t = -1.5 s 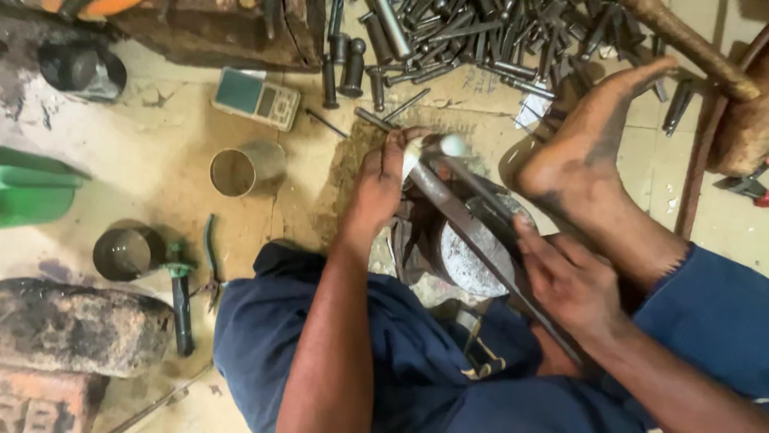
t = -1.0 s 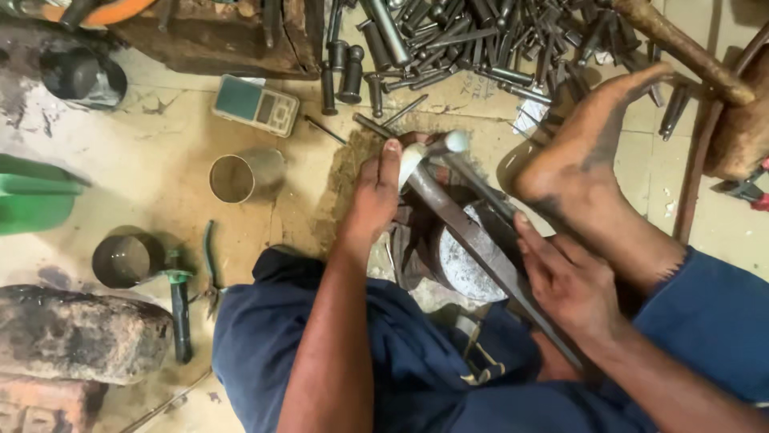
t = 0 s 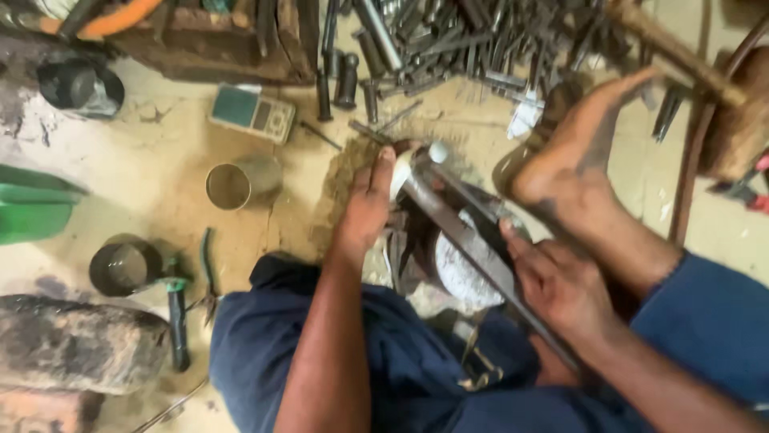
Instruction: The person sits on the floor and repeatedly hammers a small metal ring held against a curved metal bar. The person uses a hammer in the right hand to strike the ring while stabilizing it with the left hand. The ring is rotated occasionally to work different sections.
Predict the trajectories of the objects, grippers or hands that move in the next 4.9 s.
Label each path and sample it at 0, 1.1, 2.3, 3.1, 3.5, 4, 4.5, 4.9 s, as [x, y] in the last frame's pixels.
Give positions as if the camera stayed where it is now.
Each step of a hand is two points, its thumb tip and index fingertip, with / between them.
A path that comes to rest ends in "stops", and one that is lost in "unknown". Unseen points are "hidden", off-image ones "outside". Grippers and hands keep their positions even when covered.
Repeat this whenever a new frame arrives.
small steel hammer: [471, 202] [473, 188] [496, 189] [502, 176] [469, 199] [487, 179] [479, 183] [484, 193]
silver metal ring (bangle): [401, 171] [411, 146] [413, 149] [413, 142] [407, 159] [414, 145] [410, 139] [406, 157]
left hand: [392, 124]/[413, 119] [390, 131]/[410, 135] [394, 134]/[401, 128] [393, 143]/[401, 146] [394, 119]/[419, 112] [404, 131]/[431, 122] [401, 130]/[428, 125] [396, 128]/[418, 119]
right hand: [517, 243]/[503, 213] [527, 254]/[510, 223] [535, 238]/[526, 224] [533, 237]/[531, 216] [524, 239]/[508, 210] [529, 240]/[522, 212] [530, 248]/[511, 220] [530, 233]/[523, 214]

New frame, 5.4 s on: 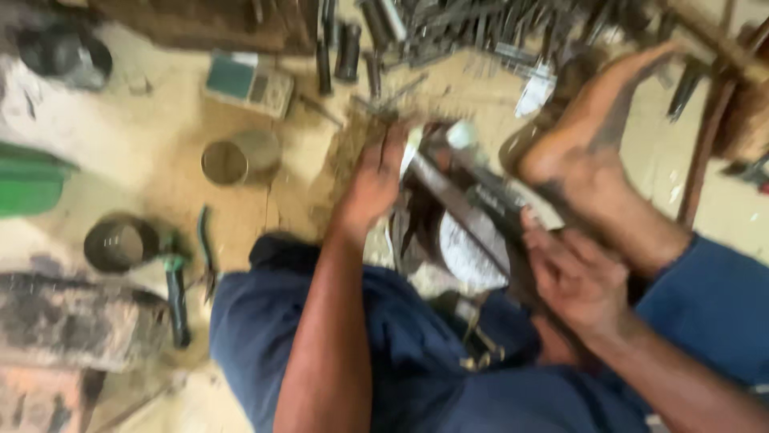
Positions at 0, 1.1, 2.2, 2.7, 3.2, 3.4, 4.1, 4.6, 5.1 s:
small steel hammer: [493, 186] [475, 170] [475, 174] [480, 177] [484, 176] [481, 167] [490, 163] [478, 179] [494, 165]
silver metal ring (bangle): [411, 147] [410, 134] [414, 137] [416, 142] [416, 139] [417, 132] [416, 124] [416, 139] [416, 136]
left hand: [400, 119]/[414, 105] [396, 103]/[404, 82] [409, 120]/[414, 92] [405, 114]/[415, 107] [400, 119]/[403, 111] [398, 130]/[402, 119] [401, 121]/[419, 113] [406, 111]/[417, 104] [396, 108]/[419, 101]
right hand: [539, 228]/[530, 208] [528, 236]/[516, 207] [531, 235]/[519, 204] [532, 234]/[523, 205] [535, 233]/[526, 203] [531, 237]/[522, 208] [535, 229]/[526, 203] [529, 243]/[516, 207] [541, 224]/[536, 193]

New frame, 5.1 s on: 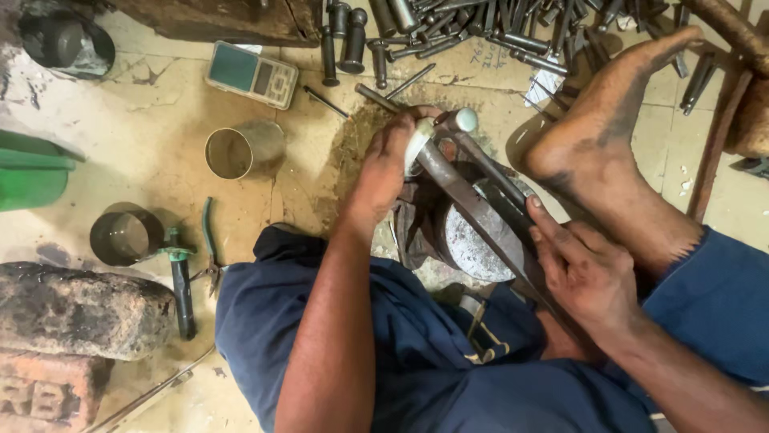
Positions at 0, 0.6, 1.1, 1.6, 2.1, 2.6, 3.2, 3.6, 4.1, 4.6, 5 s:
small steel hammer: [495, 172] [485, 182] [477, 188] [484, 186] [501, 174] [578, 277] [605, 377] stops
silver metal ring (bangle): [417, 143] [415, 156] [414, 149] [417, 149] [419, 140] [414, 149] [571, 407] [614, 365] [599, 314] [629, 377] outside
left hand: [397, 115]/[419, 108] [406, 121]/[424, 114] [400, 117]/[425, 115] [403, 114]/[426, 114] [406, 103]/[419, 101] [391, 117]/[423, 124] [543, 353]/[541, 300] outside outside outside outside
right hand: [543, 231]/[537, 200] [536, 236]/[527, 207] [534, 240]/[522, 213] [535, 232]/[526, 207] [549, 221]/[546, 187] [618, 353]/[611, 317] outside/[619, 379] [621, 360]/[603, 338] [606, 312]/[594, 291] [637, 397]/[614, 331] outside

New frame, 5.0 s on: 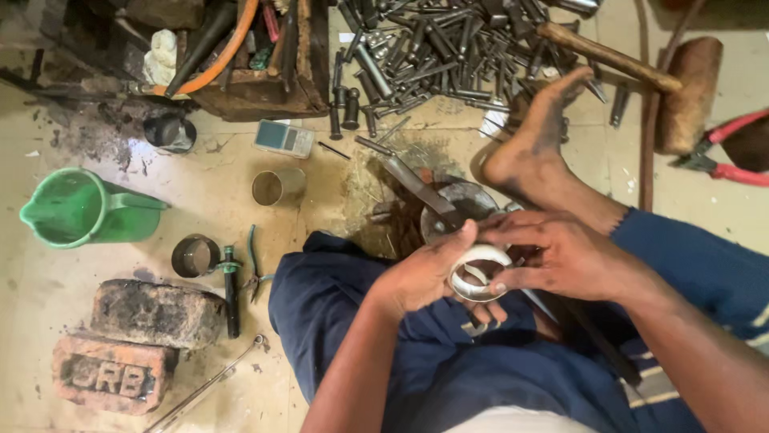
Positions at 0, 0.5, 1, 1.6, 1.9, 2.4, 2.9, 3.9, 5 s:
small steel hammer: [529, 247] [576, 288] [538, 156] [436, 145] [447, 138] [449, 143] [447, 140] [444, 151] [443, 151]
silver metal ring (bangle): [481, 273] [405, 203] [431, 143] [413, 143] [414, 142] [419, 142] [423, 144] [421, 153] [417, 152]
long tapered curved metal bar: [454, 219] [509, 251] [488, 226] stops
left hand: [472, 219]/[515, 254] [364, 175]/[419, 175] [424, 124]/[448, 136] [410, 116]/[429, 123] [410, 121]/[431, 125] [409, 116]/[421, 115] [413, 119]/[412, 126] [418, 111]/[420, 121] [409, 126]/[419, 140]
right hand: [498, 283]/[479, 239] [583, 335]/[593, 330] [541, 216]/[552, 190] [463, 178]/[455, 155] [468, 173]/[460, 150] [469, 170]/[458, 148] [469, 166]/[458, 145] [470, 176]/[461, 155] [470, 182]/[462, 160]

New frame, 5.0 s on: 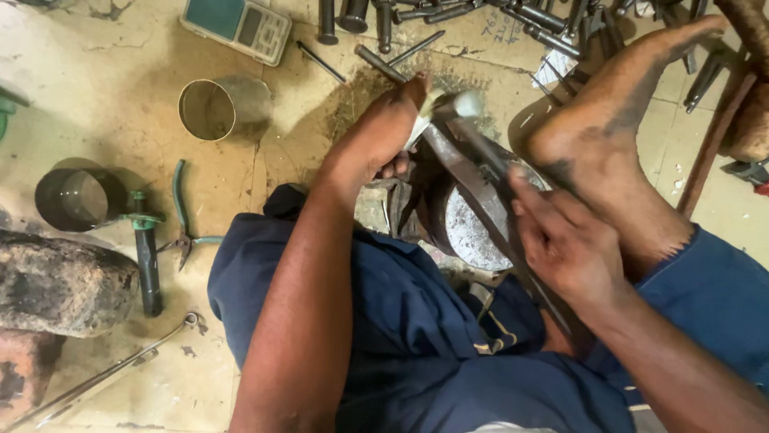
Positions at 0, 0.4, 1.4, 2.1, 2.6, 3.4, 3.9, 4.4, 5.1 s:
small steel hammer: [488, 152] [488, 153] [522, 154] [510, 152] [512, 150] [504, 145] [502, 155] [517, 154] [522, 148]
silver metal ring (bangle): [419, 125] [420, 126] [430, 127] [428, 118] [428, 116] [427, 114] [425, 125] [433, 114] [430, 118]
left hand: [413, 84]/[417, 100] [415, 73]/[423, 91] [431, 82]/[447, 108] [414, 89]/[428, 104] [418, 88]/[427, 94] [419, 97]/[441, 98] [422, 84]/[433, 94] [423, 96]/[418, 105] [418, 98]/[428, 82]
right hand: [526, 204]/[525, 174] [519, 205]/[516, 175] [550, 215]/[556, 178] [535, 203]/[534, 175] [534, 200]/[531, 176] [542, 203]/[542, 171] [530, 209]/[529, 176] [542, 208]/[541, 180] [544, 202]/[545, 170]

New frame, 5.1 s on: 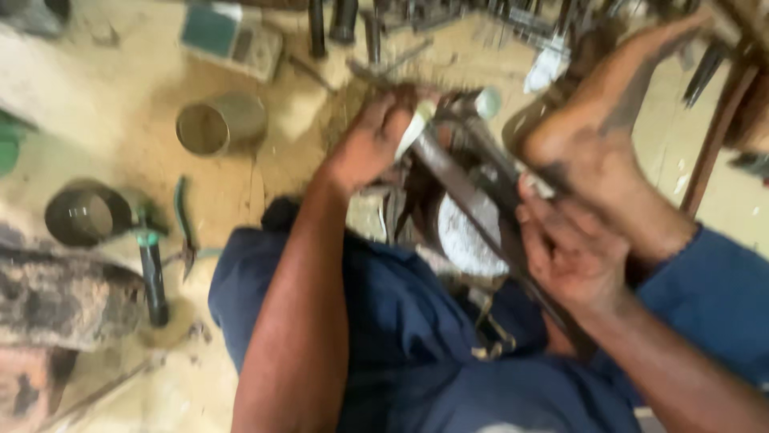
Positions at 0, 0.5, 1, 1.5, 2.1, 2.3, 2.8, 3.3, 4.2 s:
small steel hammer: [497, 156] [486, 184] [477, 157] [594, 236] [578, 251] [567, 228] [561, 156] [450, 146] [456, 139]
silver metal ring (bangle): [413, 130] [408, 142] [415, 126] [407, 126] [390, 132] [370, 120] [394, 106] [381, 109] [387, 98]
long tapered curved metal bar: [482, 215] [482, 215] [482, 215] [482, 215] [476, 248] [473, 230] [475, 204] stops
left hand: [400, 111]/[410, 96] [403, 122]/[426, 117] [408, 102]/[421, 98] [427, 135]/[428, 120] [407, 136]/[415, 115] [394, 117]/[391, 82] [373, 71]/[383, 69] [364, 76]/[404, 77] [363, 82]/[382, 90]
right hand: [523, 207]/[519, 177] [514, 222]/[502, 196] [517, 222]/[509, 199] [584, 307]/[585, 298] [534, 337]/[557, 318] [533, 327]/[555, 303] [580, 257]/[587, 224] [504, 219]/[495, 180] [507, 205]/[494, 171]

